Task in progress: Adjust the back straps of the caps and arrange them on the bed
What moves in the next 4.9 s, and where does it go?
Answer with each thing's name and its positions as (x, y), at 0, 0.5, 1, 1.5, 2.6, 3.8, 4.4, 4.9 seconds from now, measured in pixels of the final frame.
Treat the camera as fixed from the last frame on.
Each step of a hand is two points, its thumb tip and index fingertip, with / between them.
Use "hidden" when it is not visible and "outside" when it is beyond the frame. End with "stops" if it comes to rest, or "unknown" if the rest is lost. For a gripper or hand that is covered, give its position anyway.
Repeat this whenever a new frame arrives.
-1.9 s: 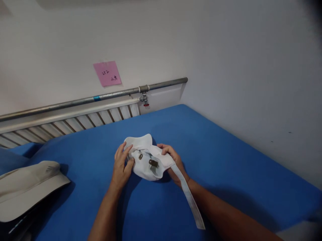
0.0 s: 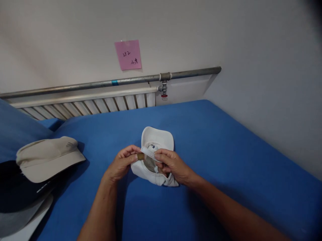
white cap with navy logo: (154, 157) (155, 159) (157, 159) (159, 159) (161, 159) (160, 162) stops
left hand: (140, 155)/(140, 153) (139, 152)/(138, 153) (142, 153)/(142, 153) (145, 155)/(145, 157) (148, 160)/(149, 156) (149, 166)/(148, 159) (150, 168)/(148, 161) (151, 168)/(150, 161)
right hand: (154, 155)/(154, 159) (153, 159)/(154, 163) (151, 161)/(150, 160) (152, 160)/(152, 160) (153, 160)/(154, 160) (157, 164)/(156, 156) (160, 168)/(156, 158) (158, 169)/(156, 160)

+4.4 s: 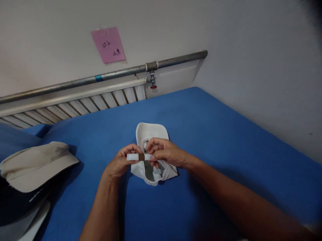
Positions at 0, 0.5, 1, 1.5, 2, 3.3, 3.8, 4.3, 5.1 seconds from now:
left hand: (141, 161)/(140, 154) (143, 161)/(141, 154) (141, 163)/(140, 155) (138, 158)/(141, 148) (135, 163)/(136, 158) (143, 156)/(143, 148) (147, 152)/(142, 147) (147, 153)/(144, 148) (149, 158)/(146, 148)
right hand: (151, 159)/(147, 150) (149, 160)/(147, 152) (146, 161)/(145, 154) (148, 156)/(147, 151) (154, 155)/(151, 151) (154, 150)/(155, 148) (152, 151)/(154, 152) (152, 153)/(155, 155) (153, 155)/(154, 160)

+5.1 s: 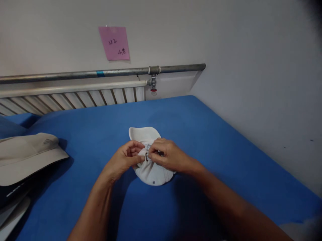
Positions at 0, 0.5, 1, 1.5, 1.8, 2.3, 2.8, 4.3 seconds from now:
left hand: (146, 157)/(143, 147) (146, 157)/(144, 148) (144, 158)/(144, 148) (145, 159)/(145, 151) (143, 155)/(144, 155) (147, 161)/(145, 160) (146, 160)/(147, 162) (144, 157)/(141, 163)
right hand: (150, 154)/(151, 159) (149, 152)/(149, 152) (152, 158)/(148, 154) (152, 155)/(152, 157) (152, 153)/(154, 155) (153, 156)/(155, 158) (155, 158)/(154, 156) (165, 155)/(160, 147)

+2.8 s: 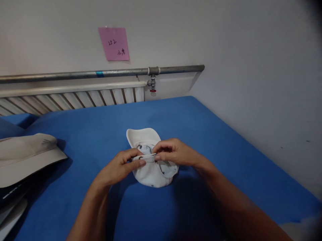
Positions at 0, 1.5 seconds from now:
left hand: (145, 161)/(146, 163) (142, 158)/(140, 164)
right hand: (154, 159)/(152, 157) (164, 156)/(159, 148)

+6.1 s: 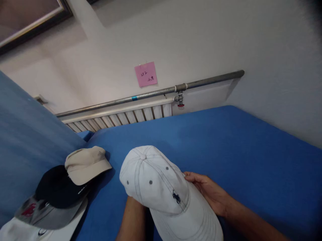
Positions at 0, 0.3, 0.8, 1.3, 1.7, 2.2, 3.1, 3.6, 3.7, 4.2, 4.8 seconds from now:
white cap with navy logo: (166, 194) (167, 191) (175, 172) (183, 180) (190, 185) (189, 183) (181, 174) (180, 171) (179, 172) (181, 172) (174, 166)
right hand: (184, 179)/(186, 178) (184, 175)/(185, 173) (193, 164)/(192, 165) (201, 155)/(196, 153) (210, 151)/(199, 153) (211, 149)/(197, 149) (201, 144)/(196, 144) (201, 146)/(198, 145) (203, 148)/(200, 147) (205, 154)/(202, 152) (203, 175)/(201, 176)

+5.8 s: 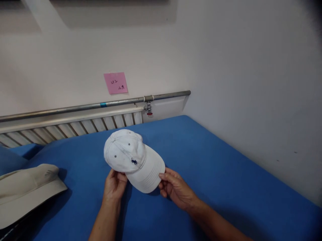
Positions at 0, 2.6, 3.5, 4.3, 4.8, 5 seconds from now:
white cap with navy logo: (132, 161) (190, 120) stops
beige cap: (28, 193) hidden (24, 189) (97, 140) (154, 182) (155, 179)
left hand: (118, 164)/(117, 155) (146, 167)/(141, 165) (45, 192)/(49, 195) (98, 169)/(93, 172) (129, 162)/(127, 158) (123, 164)/(120, 156)
right hand: (158, 173)/(156, 173) (205, 133)/(206, 133) (161, 166)/(159, 167) (164, 162)/(162, 162) (170, 172)/(170, 170) (172, 167)/(171, 167)

